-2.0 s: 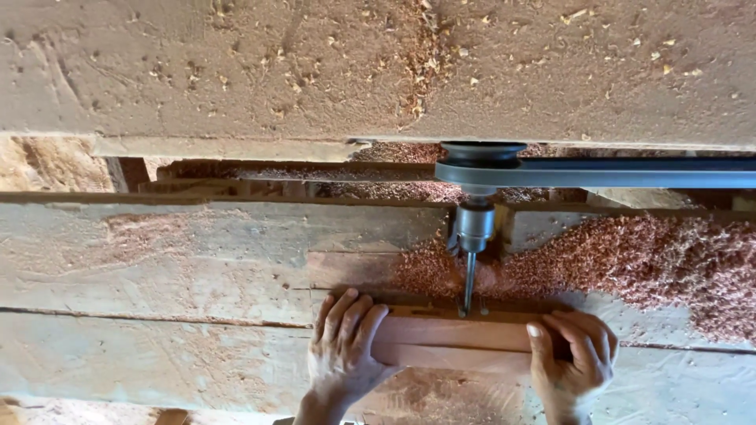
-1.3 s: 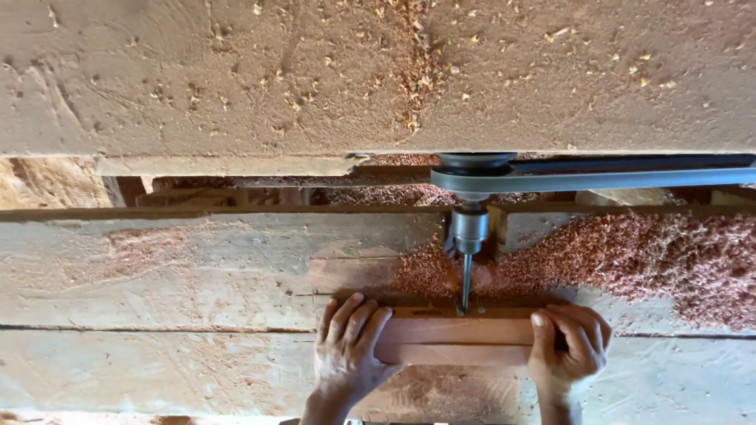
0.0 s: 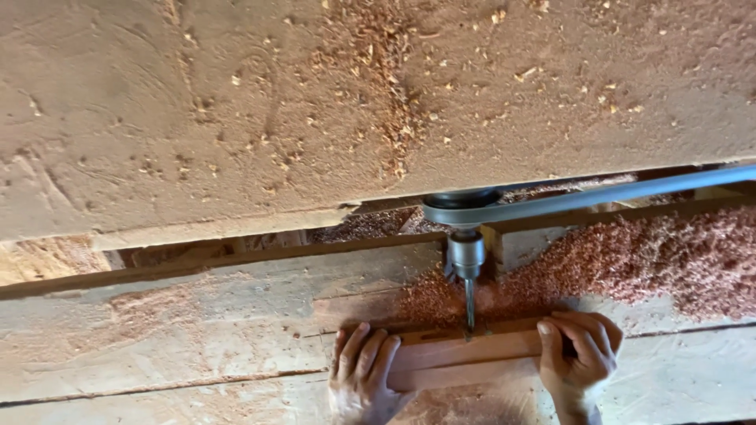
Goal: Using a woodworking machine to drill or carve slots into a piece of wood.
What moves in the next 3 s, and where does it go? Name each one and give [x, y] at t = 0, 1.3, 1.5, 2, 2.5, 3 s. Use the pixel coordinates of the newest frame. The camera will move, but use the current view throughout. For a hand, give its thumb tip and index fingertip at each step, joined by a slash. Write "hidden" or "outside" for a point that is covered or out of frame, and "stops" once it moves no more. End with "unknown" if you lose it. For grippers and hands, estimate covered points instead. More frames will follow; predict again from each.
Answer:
reddish wooden workpiece: [465, 358] [464, 352] [465, 351] [470, 349] [482, 360] [478, 364]
left hand: [428, 369]/[395, 339] [425, 364]/[394, 334] [429, 365]/[393, 334] [437, 367]/[395, 332] [439, 379]/[408, 334] [445, 395]/[401, 329]
right hand: [544, 319]/[549, 322] [548, 313]/[551, 319] [546, 311]/[549, 317] [551, 306]/[552, 309] [563, 340]/[572, 335] [558, 348]/[564, 338]

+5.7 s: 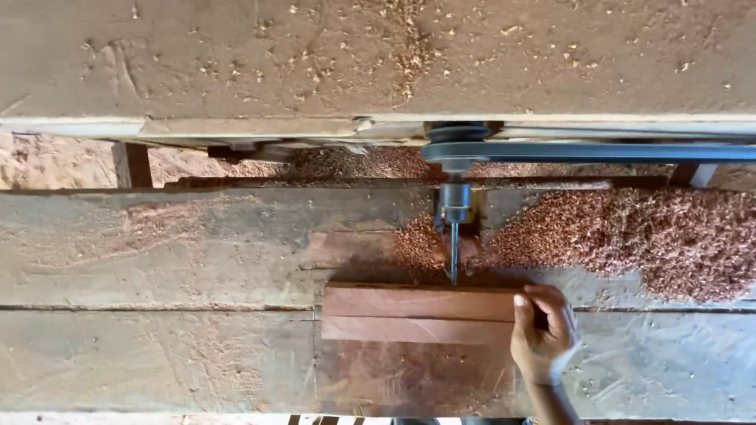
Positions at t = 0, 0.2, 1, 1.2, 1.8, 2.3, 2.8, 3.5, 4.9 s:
right hand: [522, 297]/[526, 294] [521, 294]/[524, 292] [510, 306]/[519, 305] [510, 306]/[519, 305] [512, 290]/[517, 297] [513, 288]/[517, 293] [514, 284]/[518, 288] [518, 279]/[519, 284] [505, 285]/[510, 281]

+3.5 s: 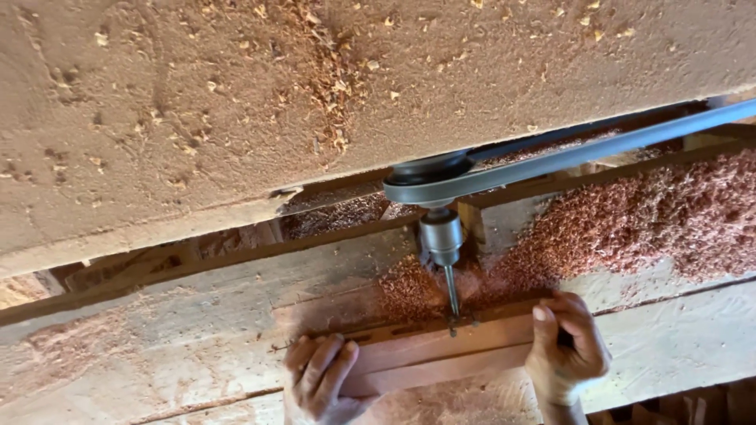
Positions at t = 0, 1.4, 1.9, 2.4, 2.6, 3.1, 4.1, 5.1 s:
left hand: [385, 377]/[355, 348] [394, 374]/[356, 345] [392, 381]/[357, 354] [387, 381]/[353, 353] [386, 384]/[351, 351] [385, 385]/[349, 352] [378, 381]/[350, 347] [417, 378]/[348, 331]
right hand: [540, 307]/[543, 312] [526, 313]/[531, 307] [529, 317]/[536, 316] [522, 307]/[528, 307] [518, 308]/[525, 308] [522, 305]/[528, 308] [516, 302]/[524, 302] [527, 323]/[536, 312]

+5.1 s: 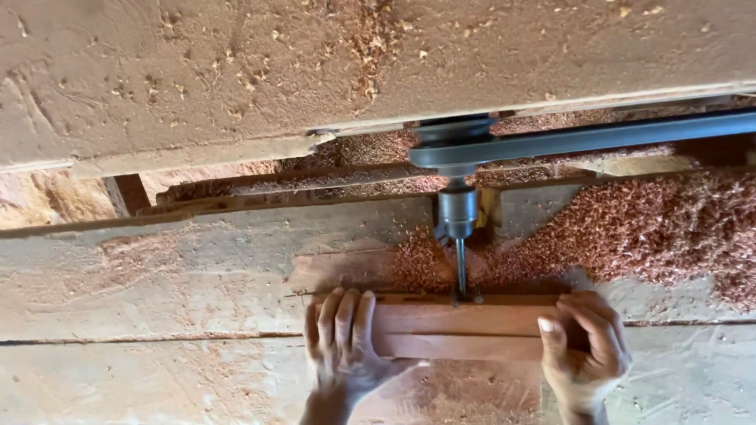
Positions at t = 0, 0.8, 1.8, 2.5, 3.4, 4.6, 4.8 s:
reddish wooden workpiece: [455, 329] [452, 323] [450, 334] [448, 330] [439, 323] stops
left hand: [428, 351]/[369, 289] [424, 336]/[364, 293] [412, 343]/[369, 298] [413, 353]/[366, 298] [408, 346]/[360, 296] [408, 340]/[359, 292] [408, 339]/[360, 291]
right hand: [549, 313]/[561, 305] [551, 298]/[557, 295] [537, 318]/[552, 310] [541, 310]/[548, 302] [537, 297]/[544, 297] [543, 296]/[550, 294] [543, 296]/[551, 294]

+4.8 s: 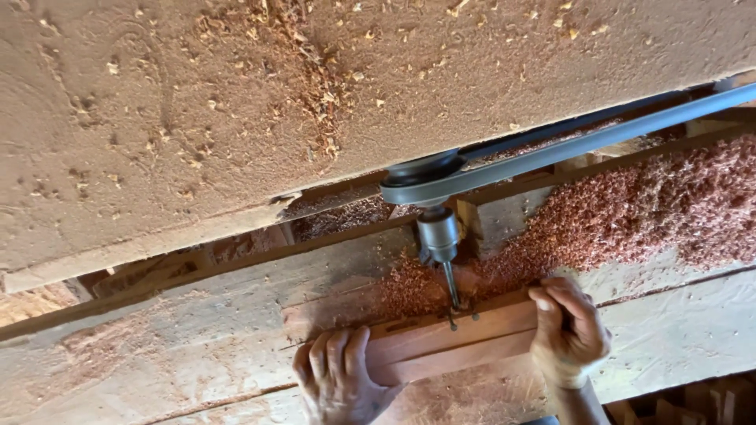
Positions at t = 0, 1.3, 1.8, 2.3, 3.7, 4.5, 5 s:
left hand: [419, 366]/[361, 327] [406, 363]/[372, 330] [414, 369]/[364, 332] [421, 365]/[365, 323] [403, 356]/[368, 323] [419, 371]/[359, 330] [414, 367]/[364, 331]
right hand: [540, 296]/[547, 293] [535, 312]/[544, 307] [526, 299]/[531, 299] [519, 316]/[535, 307] [529, 308]/[545, 302] [518, 297]/[529, 294] [528, 308]/[538, 300]

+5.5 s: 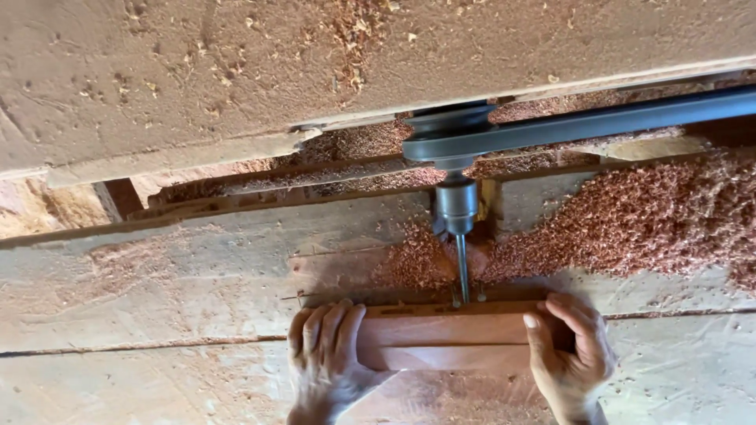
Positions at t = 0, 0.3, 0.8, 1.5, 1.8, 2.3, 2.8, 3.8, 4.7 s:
reddish wooden workpiece: [442, 338] [443, 337] [441, 337] [436, 332] [435, 330] [434, 329] [433, 324] [432, 321] [442, 327]
left hand: [410, 346]/[361, 305] [414, 352]/[359, 304] [387, 341]/[360, 302] [404, 355]/[358, 304] [400, 351]/[358, 302] [400, 351]/[356, 303] [393, 354]/[354, 302] [392, 350]/[352, 299] [407, 337]/[362, 290]
right hand: [529, 315]/[549, 305] [529, 311]/[549, 300] [531, 311]/[544, 305] [526, 307]/[539, 302] [527, 306]/[539, 303] [529, 303]/[539, 299] [527, 298]/[537, 293] [535, 286]/[545, 281] [524, 305]/[538, 297]

